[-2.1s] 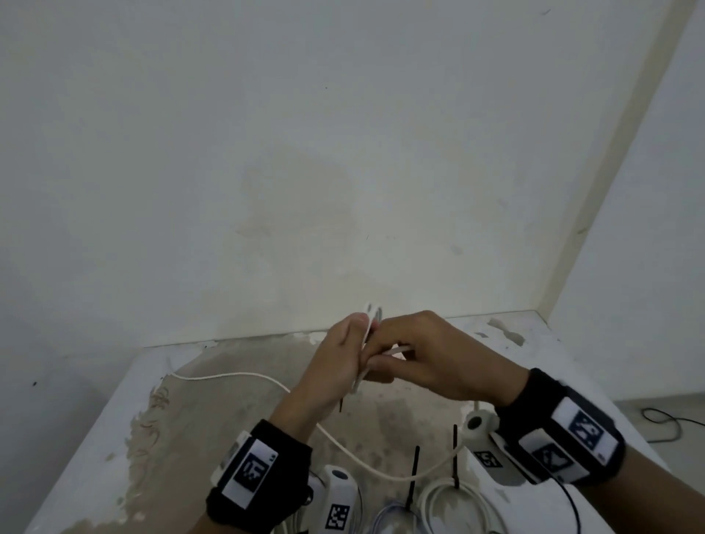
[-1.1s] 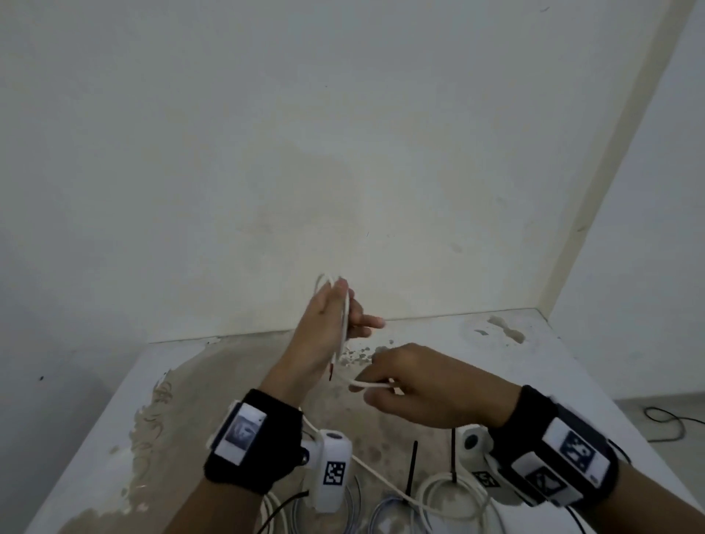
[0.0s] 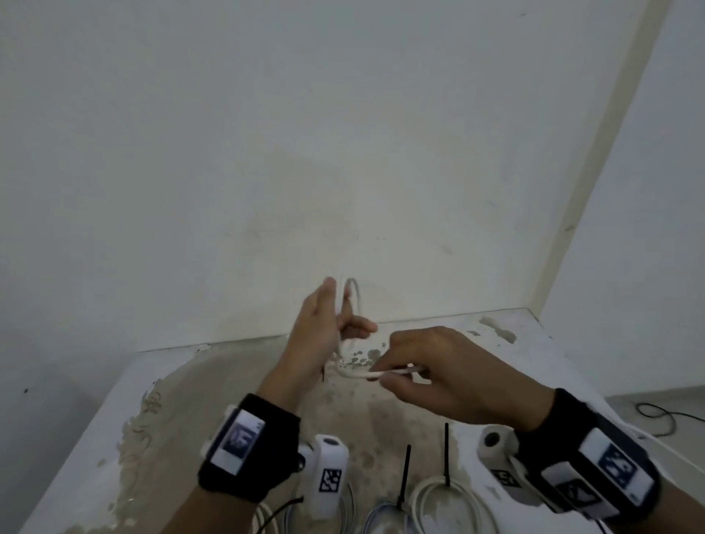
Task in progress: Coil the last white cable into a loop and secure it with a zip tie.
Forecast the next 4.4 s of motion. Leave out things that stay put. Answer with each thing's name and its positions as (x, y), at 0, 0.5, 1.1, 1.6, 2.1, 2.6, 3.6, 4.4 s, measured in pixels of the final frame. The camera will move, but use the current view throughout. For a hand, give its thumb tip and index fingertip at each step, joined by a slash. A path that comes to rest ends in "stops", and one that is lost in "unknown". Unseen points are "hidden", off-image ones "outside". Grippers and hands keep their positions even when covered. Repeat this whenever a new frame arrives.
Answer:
white cable: (347, 328) (406, 368) (355, 320) (442, 391) (463, 390) (476, 389) (487, 406) (522, 361)
black zip tie: hidden hidden (612, 438) (612, 438) (612, 438) (612, 438) (603, 430) (587, 283)
left hand: (333, 279)/(357, 298) (393, 325)/(400, 355) (324, 281)/(340, 296) (425, 329)/(447, 376) (452, 338)/(467, 360) (457, 343)/(459, 324) (475, 352)/(485, 376) (499, 321)/(512, 342)
right hand: (379, 375)/(376, 384) (437, 319)/(429, 328) (429, 415)/(421, 428) (458, 339)/(445, 340) (493, 330)/(464, 334) (501, 331)/(471, 331) (618, 457)/(600, 440) (569, 305)/(566, 302)

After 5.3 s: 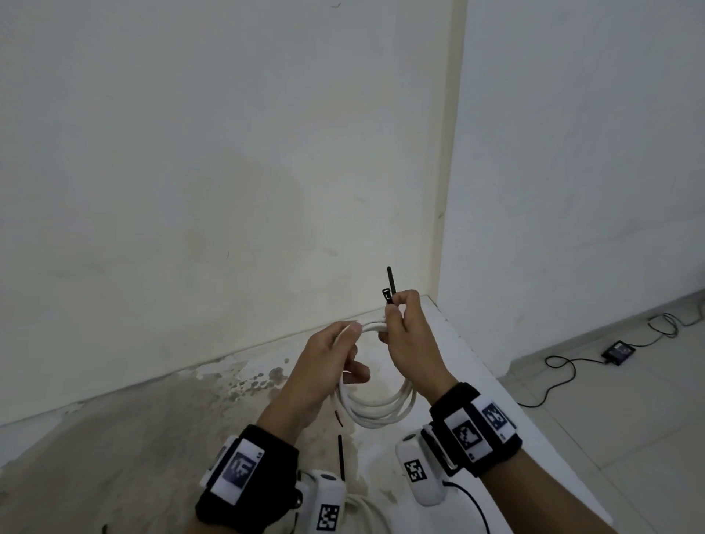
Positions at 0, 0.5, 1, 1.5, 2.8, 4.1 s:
white cable: (376, 375) (351, 373) (363, 364) (367, 369) (359, 393) (353, 405)
black zip tie: (391, 290) (404, 281) (383, 316) (358, 314) (362, 333) (368, 343)
left hand: (356, 322)/(370, 332) (338, 316)/(356, 320) (342, 309)/(364, 312) (340, 315)/(345, 321) (337, 335)/(362, 330) (344, 343)/(371, 347)
right hand: (391, 303)/(388, 305) (409, 300)/(409, 302) (383, 326)/(384, 329) (368, 326)/(366, 322) (374, 335)/(385, 324) (381, 339)/(375, 321)

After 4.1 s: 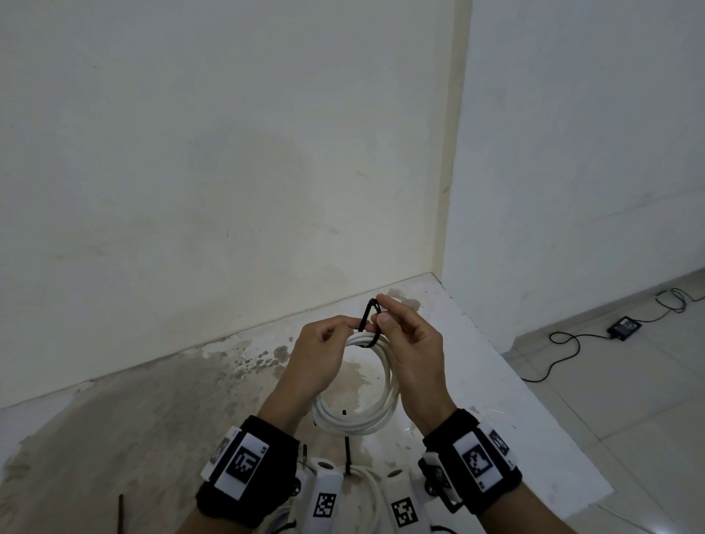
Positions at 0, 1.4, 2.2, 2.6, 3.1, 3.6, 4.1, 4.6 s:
white cable: (356, 383) (346, 394) (342, 400) (344, 400) (345, 400) (343, 408) (344, 413) (350, 415)
black zip tie: (370, 320) (361, 332) (354, 338) (356, 338) (355, 338) (353, 348) (349, 351) (357, 359)
left hand: (346, 322)/(373, 325) (335, 329)/(357, 331) (330, 335)/(351, 334) (336, 337)/(354, 335) (333, 338)/(353, 333) (338, 342)/(355, 336) (338, 347)/(356, 339) (350, 340)/(361, 341)
right hand: (383, 317)/(378, 298) (375, 331)/(370, 311) (367, 336)/(362, 317) (369, 337)/(364, 317) (370, 337)/(360, 318) (369, 337)/(358, 327) (359, 334)/(357, 337) (356, 327)/(357, 331)

